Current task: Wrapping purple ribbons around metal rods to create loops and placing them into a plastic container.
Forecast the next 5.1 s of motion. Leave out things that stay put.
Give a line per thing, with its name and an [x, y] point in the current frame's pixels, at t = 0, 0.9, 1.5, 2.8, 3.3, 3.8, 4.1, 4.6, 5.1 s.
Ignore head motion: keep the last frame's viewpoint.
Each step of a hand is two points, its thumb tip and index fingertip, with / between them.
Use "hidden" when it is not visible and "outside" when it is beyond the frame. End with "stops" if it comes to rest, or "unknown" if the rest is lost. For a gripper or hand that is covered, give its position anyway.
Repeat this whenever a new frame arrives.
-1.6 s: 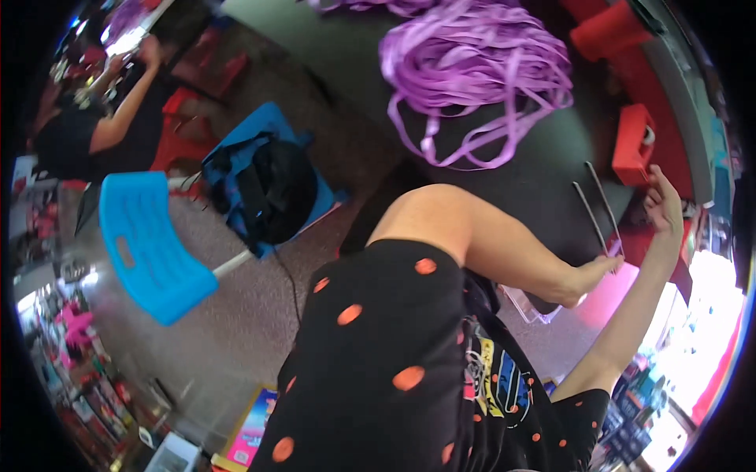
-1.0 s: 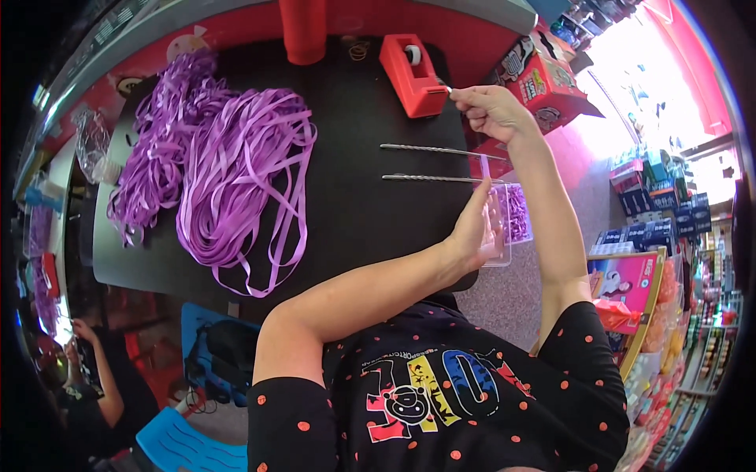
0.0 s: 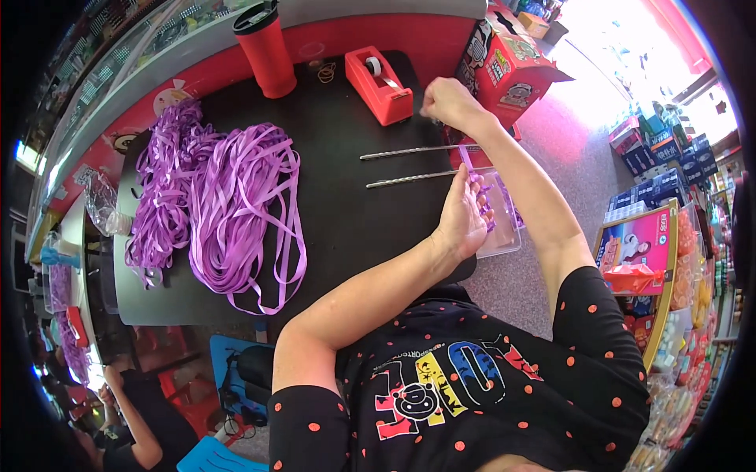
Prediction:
small piece of clear tape: [429, 118] [482, 187] [490, 190] hidden hidden hidden hidden hidden hidden
right hand: [423, 110]/[429, 110] [489, 192]/[488, 197] [501, 194]/[495, 194] [467, 161]/[469, 162] [459, 169]/[437, 160] [464, 162]/[457, 168] [473, 157]/[466, 162] [484, 155]/[475, 163] [454, 167]/[446, 171]

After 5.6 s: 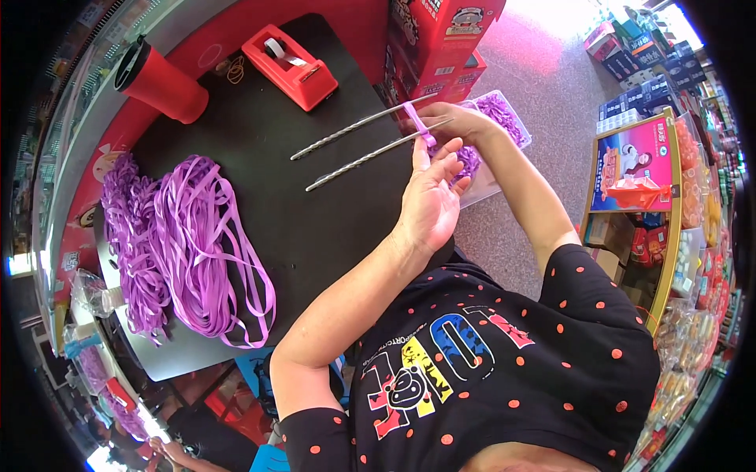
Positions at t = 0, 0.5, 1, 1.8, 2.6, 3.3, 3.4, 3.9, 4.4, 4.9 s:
long purple ribbon loop: hidden hidden hidden hidden hidden [379, 240] [388, 242] [430, 174] [527, 135] [514, 100]
left hand: [453, 155]/[431, 127] [457, 154]/[430, 128] [453, 154]/[434, 125] [454, 163]/[441, 134] [211, 197]/[206, 192] [489, 270]/[490, 263] [493, 278]/[496, 270] [327, 241]/[316, 216] [400, 170]/[403, 133] [501, 94]/[500, 101]
right hand: [414, 123]/[411, 129] [429, 116]/[412, 112] [443, 122]/[431, 119] [407, 108]/[405, 106] [470, 113]/[467, 113] [466, 206]/[435, 215] [467, 214]/[435, 215] [512, 184]/[494, 165] [532, 115]/[512, 96] [522, 93]/[503, 78]

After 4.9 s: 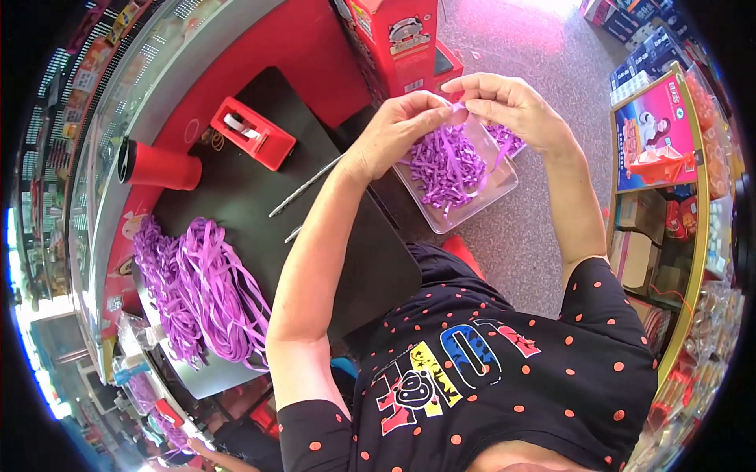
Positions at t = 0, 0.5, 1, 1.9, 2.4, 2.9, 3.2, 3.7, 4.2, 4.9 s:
long purple ribbon loop: [463, 112] [399, 119] [367, 145] [371, 147] [371, 154] [377, 150] [387, 160] [381, 171] [390, 182] [407, 208]
left hand: [445, 111]/[450, 117] [384, 105]/[378, 107] [353, 137]/[348, 132] [362, 146]/[358, 138] [361, 145]/[357, 138] [362, 145]/[357, 139] [359, 147]/[357, 143] [359, 146]/[355, 141] [356, 145]/[355, 141] [355, 135]/[354, 132]
right hand: [469, 103]/[447, 90] [421, 127]/[412, 129] [377, 156]/[368, 160] [374, 160]/[369, 159] [371, 144]/[361, 136] [388, 152]/[383, 144] [407, 172]/[404, 166] [400, 198]/[402, 192] [421, 227]/[419, 221] [457, 286]/[451, 282]

